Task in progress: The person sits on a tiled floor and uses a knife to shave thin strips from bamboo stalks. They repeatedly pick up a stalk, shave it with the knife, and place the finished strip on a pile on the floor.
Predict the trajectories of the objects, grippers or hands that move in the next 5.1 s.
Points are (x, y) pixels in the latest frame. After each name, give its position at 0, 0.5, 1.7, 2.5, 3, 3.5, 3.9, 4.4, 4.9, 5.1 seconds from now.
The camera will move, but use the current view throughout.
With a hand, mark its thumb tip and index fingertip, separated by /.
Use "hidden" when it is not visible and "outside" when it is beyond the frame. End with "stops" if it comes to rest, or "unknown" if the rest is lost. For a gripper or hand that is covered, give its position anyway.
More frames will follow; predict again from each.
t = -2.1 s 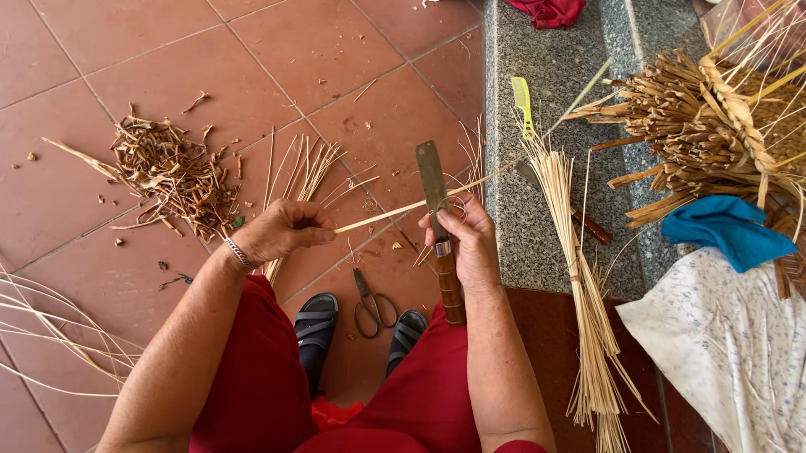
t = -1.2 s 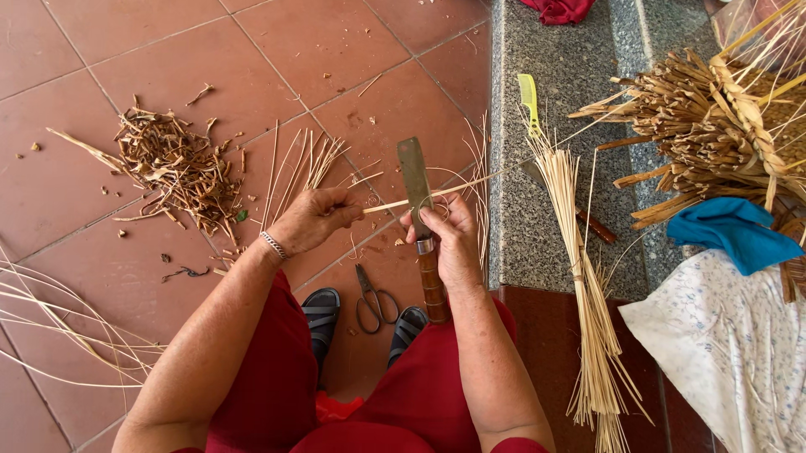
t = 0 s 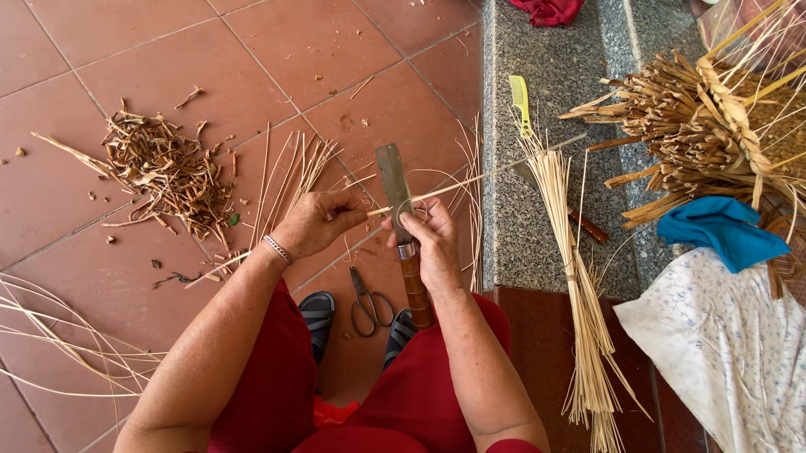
wooden-handled knife: (404, 237) (434, 232) (425, 234) (449, 234) (478, 226) (417, 243) (444, 233) (396, 256) (414, 247) (440, 237)
thin pale bamboo strip: (397, 208) (360, 214) (325, 220) (288, 206) (362, 199) (449, 166) (476, 180) (501, 171) (552, 185) (523, 181)
left hand: (364, 219)/(362, 212) (338, 219)/(338, 217) (336, 224)/(337, 219) (321, 204)/(321, 197) (316, 202)/(314, 202) (354, 211)/(357, 215) (354, 227)/(359, 232) (373, 228)/(373, 234) (365, 234)/(370, 238) (350, 236)/(352, 241)
right hand: (405, 213)/(407, 206) (439, 208)/(440, 201) (428, 210)/(429, 202) (455, 210)/(453, 196) (488, 202)/(491, 188) (415, 221)/(410, 190) (444, 206)/(443, 198) (390, 232)/(385, 220) (414, 225)/(411, 215) (439, 214)/(437, 210)

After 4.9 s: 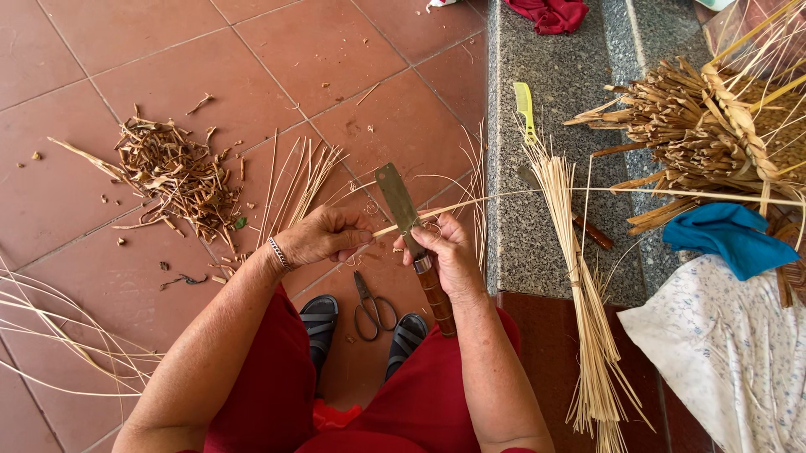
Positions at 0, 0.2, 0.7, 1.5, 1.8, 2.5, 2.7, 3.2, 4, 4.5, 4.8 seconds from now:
wooden-handled knife: (417, 250) (443, 241) (446, 236) (432, 238) (450, 236) (413, 240) (402, 247) (444, 236) stops
thin pale bamboo strip: (554, 190) (525, 186) (494, 197) (449, 206) (408, 213) (332, 233) (343, 235) (312, 240) (272, 232) (293, 156) (121, 95)
left hand: (368, 237)/(373, 241) (354, 239)/(355, 244) (331, 231)/(332, 229) (355, 226)/(355, 230) (332, 226)/(330, 231) (367, 227)/(368, 225) (379, 224)/(378, 224) (356, 230)/(356, 233) (342, 215)/(340, 209) (344, 173)/(355, 177) (317, 157)/(324, 159)
right hand: (417, 229)/(414, 219) (442, 218)/(440, 215) (448, 212)/(450, 211) (433, 215)/(433, 212) (455, 212)/(455, 208) (413, 215)/(416, 212) (402, 220)/(405, 212) (449, 210)/(451, 205) (449, 213)/(445, 201) (448, 211)/(439, 205) (447, 210)/(443, 191)

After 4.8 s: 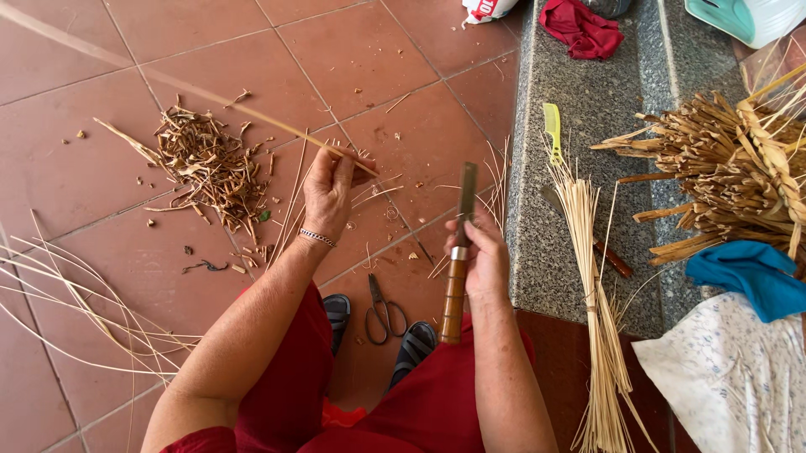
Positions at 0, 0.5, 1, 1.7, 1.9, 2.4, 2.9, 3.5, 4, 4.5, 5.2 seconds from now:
wooden-handled knife: (460, 252) (432, 257) (456, 249) (428, 252) (444, 251) (483, 247) (524, 249) (416, 256) (427, 252) (454, 245) (456, 247)
thin pale bamboo strip: (176, 83) (505, 196) (447, 217) (394, 225) (397, 224) (358, 221) (337, 205) (373, 229) (365, 229) (375, 223) (352, 232)
left hand: (350, 158)/(356, 161) (402, 223)/(407, 215) (371, 221)/(372, 225) (394, 225)/(389, 227) (382, 225)/(380, 228) (352, 221)/(350, 224) (323, 208)/(322, 208) (388, 224)/(393, 226) (383, 227)/(386, 228) (373, 226)/(375, 227) (380, 235)/(384, 226)
right hand: (470, 222)/(467, 203) (430, 233)/(428, 210) (464, 223)/(461, 219) (431, 226)/(431, 221) (451, 224)/(452, 221) (493, 223)/(496, 218) (541, 225)/(546, 221) (416, 231)/(411, 219) (429, 228)/(428, 218) (459, 219)/(459, 210) (459, 222)/(460, 215)

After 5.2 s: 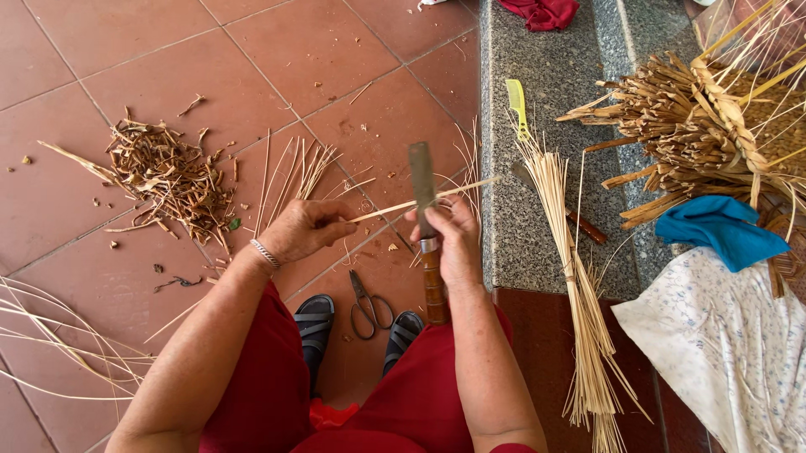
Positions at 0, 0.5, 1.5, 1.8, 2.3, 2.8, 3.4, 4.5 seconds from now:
wooden-handled knife: (428, 234) (403, 239) (469, 229) (399, 245) (456, 229) (432, 235) (392, 253) (426, 235)
thin pale bamboo strip: (321, 232) (316, 237) (274, 238) (329, 231) (445, 191) (476, 180) (493, 178) (500, 180)
left hand: (350, 231)/(354, 221) (353, 230)/(359, 225) (318, 219)/(322, 218) (353, 225)/(359, 219) (333, 225)/(334, 226) (342, 230)/(348, 231) (364, 231)/(366, 230) (344, 229)/(345, 228)
right hand: (428, 209)/(429, 201) (404, 215)/(403, 207) (477, 200)/(480, 187) (393, 222)/(387, 210) (459, 205)/(454, 188) (430, 210)/(429, 196) (387, 228)/(381, 217) (425, 209)/(423, 206)

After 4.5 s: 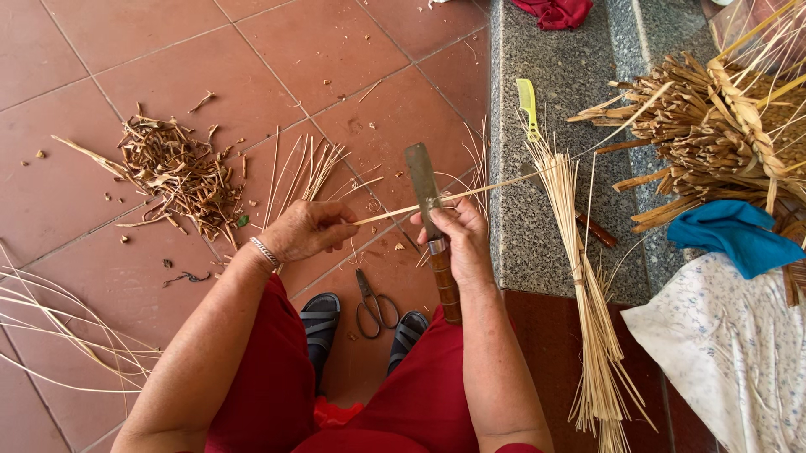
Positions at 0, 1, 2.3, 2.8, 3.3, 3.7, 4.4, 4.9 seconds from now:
wooden-handled knife: (435, 235) (426, 237) (402, 245) (432, 231) (430, 233) (399, 247) (468, 228) (488, 232)
thin pale bamboo strip: (510, 181) (495, 180) (453, 181) (414, 202) (389, 210) (360, 224) (307, 223) (207, 200)
left hand: (352, 228)/(353, 227) (357, 231)/(354, 231) (371, 225)/(374, 219) (354, 227)/(357, 228) (347, 224)/(355, 217) (365, 225)/(370, 222) (309, 227)/(311, 224) (210, 198)/(210, 192)
right hand: (433, 209)/(431, 206) (426, 210)/(422, 206) (399, 219)/(398, 208) (433, 207)/(432, 196) (429, 206)/(432, 200) (397, 221)/(398, 213) (473, 201)/(475, 193) (498, 204)/(498, 193)

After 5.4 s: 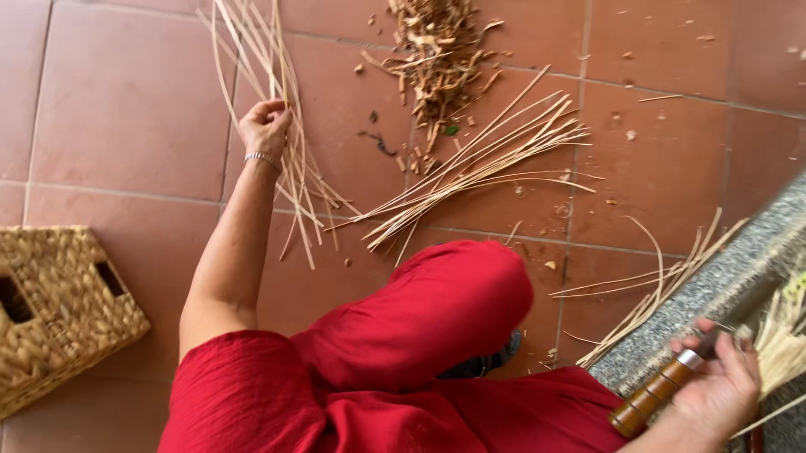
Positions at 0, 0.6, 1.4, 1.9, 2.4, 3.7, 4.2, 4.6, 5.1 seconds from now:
wooden-handled knife: (680, 370) (684, 363) (676, 347) (617, 316) (605, 304) (589, 286) (645, 310) (587, 286) (653, 317)
thin pale bamboo strip: (276, 94) (272, 120) (272, 120) hidden hidden hidden hidden hidden hidden
thin pale bamboo strip: hidden hidden (458, 160) (666, 165) outside (799, 294) (713, 286) (640, 255) (593, 239)
left hand: (294, 104)/(290, 95) (334, 147)/(337, 144) (398, 200)/(398, 199) (491, 210)/(492, 204) (564, 247)/(566, 247) (571, 233)/(572, 224) (554, 222)/(548, 218) (573, 236)/(567, 233) (548, 219)/(541, 215)
right hand: (726, 341)/(731, 329) (726, 336)/(723, 328) (710, 326)/(713, 314) (643, 297)/(654, 257) (621, 284)/(635, 255) (609, 266)/(623, 245) (678, 294)/(694, 278) (608, 264)/(616, 251) (687, 301)/(701, 288)

